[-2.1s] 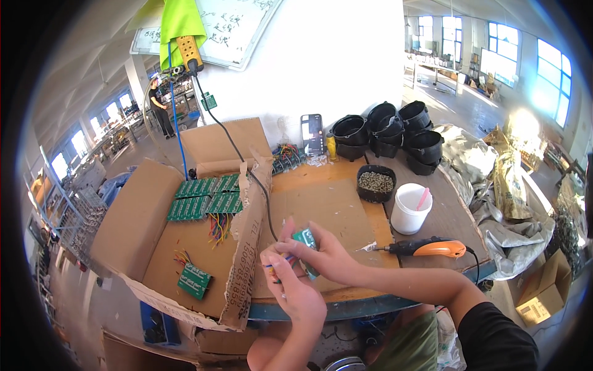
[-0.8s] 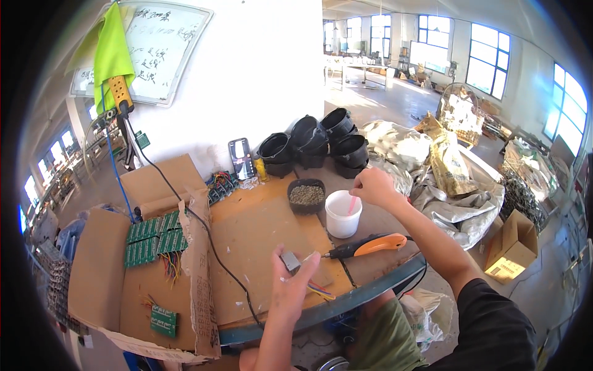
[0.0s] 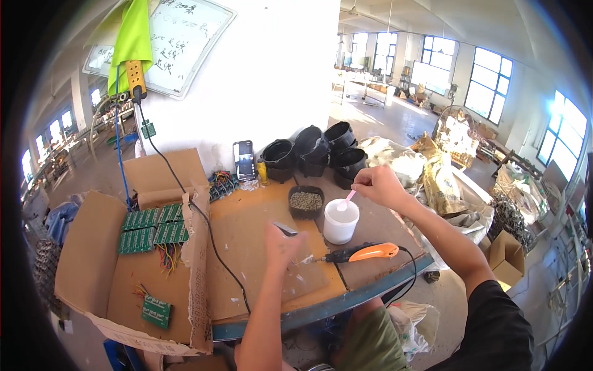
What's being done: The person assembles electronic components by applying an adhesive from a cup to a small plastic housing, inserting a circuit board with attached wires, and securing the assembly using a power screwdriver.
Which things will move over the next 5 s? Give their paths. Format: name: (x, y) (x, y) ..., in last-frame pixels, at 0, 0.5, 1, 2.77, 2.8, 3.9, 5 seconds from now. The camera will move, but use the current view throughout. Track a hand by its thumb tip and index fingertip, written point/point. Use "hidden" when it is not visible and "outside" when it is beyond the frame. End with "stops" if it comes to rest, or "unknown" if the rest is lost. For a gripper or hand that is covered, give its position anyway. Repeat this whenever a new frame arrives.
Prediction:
green circuit board with wires: (286, 230) (310, 218) (324, 220) (318, 265) (318, 265) (325, 274) (321, 271)
pink plastic spoon: (347, 199) (350, 201) (356, 206) (345, 253) (346, 251) (346, 257) (346, 268)
left hand: (305, 234)/(280, 226) (327, 225)/(312, 213) (337, 229)/(328, 212) (350, 286)/(318, 245) stops
right hand: (357, 189)/(359, 187) (359, 196)/(357, 194) (362, 197)/(359, 195) (373, 247)/(368, 245) (374, 245)/(369, 244) (373, 250)/(367, 248) (374, 257)/(369, 257)

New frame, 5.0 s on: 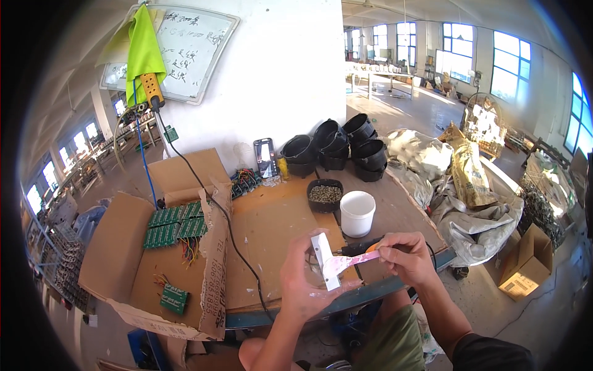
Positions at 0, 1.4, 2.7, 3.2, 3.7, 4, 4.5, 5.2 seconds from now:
green circuit board with wires: (324, 262) (321, 228) (331, 238) (331, 235) (342, 233) (341, 233) (338, 235) (330, 237)
pink plastic spoon: (354, 260) (353, 203) (373, 205) (362, 194) (360, 204) (367, 197) (376, 197) (356, 240)
left hand: (358, 281)/(320, 232) (333, 223)/(331, 221) (359, 253)/(332, 226) (358, 244)/(340, 232) (367, 239)/(347, 225) (367, 239)/(344, 226) (362, 246)/(341, 228) (359, 252)/(335, 225)
right hand: (383, 248)/(378, 249) (365, 202)/(365, 199) (400, 200)/(395, 197) (370, 191)/(368, 190) (362, 202)/(361, 202) (382, 186)/(380, 189) (399, 189)/(396, 193) (384, 233)/(379, 230)

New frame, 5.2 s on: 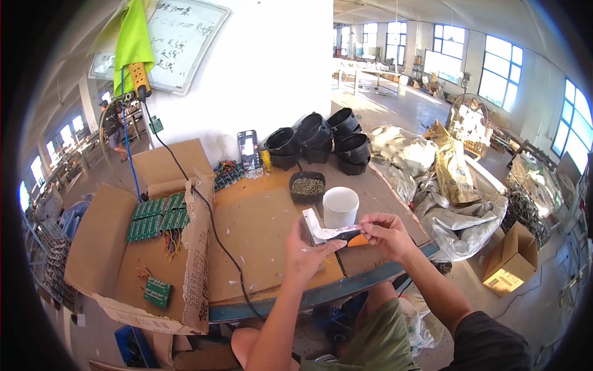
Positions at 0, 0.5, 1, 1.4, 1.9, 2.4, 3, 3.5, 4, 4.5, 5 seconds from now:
green circuit board with wires: (312, 227) (316, 229) (313, 229) (313, 230) (309, 228) (296, 228) (322, 243) (318, 239) (286, 233) (254, 249) (257, 253)
pink plastic spoon: (339, 231) (344, 222) (345, 226) (343, 222) (346, 239) (347, 237) (348, 212) (353, 186) (352, 200) stops
left hand: (342, 243)/(318, 216) (345, 249)/(314, 214) (347, 247)/(311, 212) (346, 247)/(309, 211) (337, 246)/(301, 212) (325, 237)/(283, 215) (347, 261)/(327, 223) (342, 258)/(318, 221) (312, 241)/(295, 228) (273, 254)/(262, 246) (277, 257)/(262, 246)
right hand: (367, 225)/(362, 222) (370, 216)/(365, 212) (371, 219)/(367, 215) (371, 215)/(367, 212) (372, 230)/(367, 227) (376, 234)/(373, 230) (375, 204)/(370, 200) (380, 183)/(375, 180) (391, 193)/(396, 185) (426, 336)/(428, 336) (409, 313)/(405, 314)

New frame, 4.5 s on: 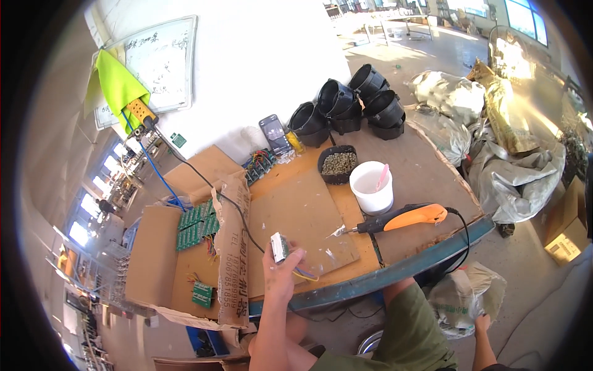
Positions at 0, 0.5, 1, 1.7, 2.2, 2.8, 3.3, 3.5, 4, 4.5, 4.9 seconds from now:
green circuit board with wires: (280, 248) (286, 249) (296, 248) (285, 253) (291, 251) (260, 249) (242, 261) (265, 273) (321, 286) (318, 289) (350, 233)
round black plastic housing: hidden hidden hidden hidden hidden (483, 227) (261, 263) (261, 263) (261, 263) (261, 263) (301, 246)
left hand: (299, 251)/(289, 243) (308, 250)/(294, 239) (322, 265)/(295, 236) (309, 253)/(288, 241) (312, 252)/(287, 242) (276, 249)/(268, 246) (267, 261)/(249, 246) (297, 283)/(271, 250) (335, 312)/(313, 265) (324, 318)/(300, 263) (324, 259)/(284, 236)
right hand: (482, 312)/(484, 313) (468, 284)/(464, 285) (461, 275)/(458, 277) (457, 272)/(454, 275) (472, 282)/(468, 284) (502, 244)/(509, 230) (313, 270)/(313, 255) (307, 265)/(300, 274) (314, 273)/(312, 292) (337, 308)/(344, 305) (370, 203)/(362, 208)

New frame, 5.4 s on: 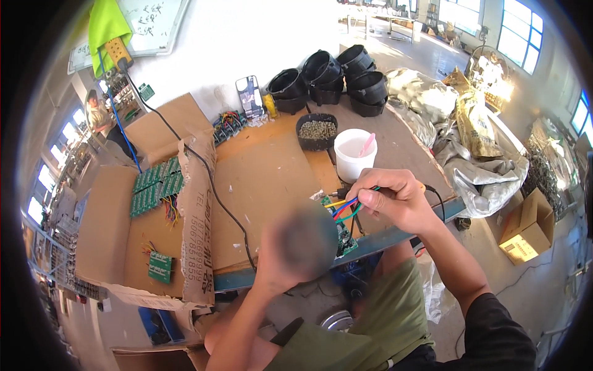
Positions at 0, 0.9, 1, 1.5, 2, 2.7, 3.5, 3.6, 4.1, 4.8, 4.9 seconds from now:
green circuit board with wires: (339, 230) (319, 234) (317, 234) (308, 235) (314, 232) stops
round black plastic housing: (304, 241) (298, 233) (297, 233) (309, 232) stops
orange and black power screwdriver: (372, 191) (372, 191) (372, 191) (372, 191) (372, 191) (385, 182) (448, 203) (439, 222) (433, 264) (448, 269) (448, 268)
left hand: (318, 262)/(288, 219) (329, 258)/(287, 216) (330, 258)/(288, 217) (332, 262)/(285, 227) (277, 191)/(253, 180) (312, 125)/(313, 124) (252, 233)/(259, 235) (279, 276)/(291, 278) (304, 295)/(318, 299) (327, 298)/(336, 292) (329, 300)/(338, 292)
right hand: (362, 191)/(354, 197) (322, 214)/(317, 211) (320, 215)/(316, 213) (309, 222)/(307, 219) (386, 194)/(391, 205) (386, 164)/(398, 178) (454, 188)/(443, 165) (429, 235)/(425, 190) (424, 267)/(418, 244) (450, 268)/(440, 246) (451, 267)/(441, 245)

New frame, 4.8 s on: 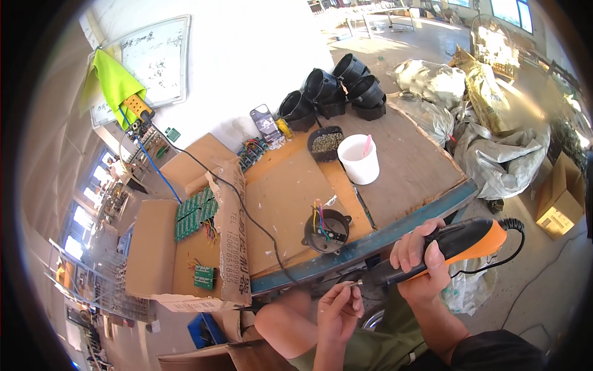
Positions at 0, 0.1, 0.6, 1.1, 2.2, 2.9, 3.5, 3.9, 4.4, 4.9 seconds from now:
orange and black power screwdriver: (441, 251) (441, 250) (433, 252) (403, 211) (346, 196) (345, 215) (352, 206) (355, 209) (366, 174) (330, 203)
left hand: (343, 289)/(351, 283) (345, 290)/(353, 283) (339, 294)/(348, 287) (310, 267)/(308, 251) (341, 260)/(315, 222) (343, 256)/(321, 225) (342, 255)/(319, 227) (340, 255)/(319, 228) (276, 249)/(276, 245) (305, 265)/(312, 262)
right hand: (433, 248)/(426, 229) (434, 247)/(428, 228) (435, 252)/(425, 233) (451, 202)/(431, 188) (349, 225)/(356, 197) (336, 232)/(342, 210) (325, 219)/(329, 202) (323, 224)/(327, 205) (365, 197)/(374, 176) (358, 217)/(363, 193)

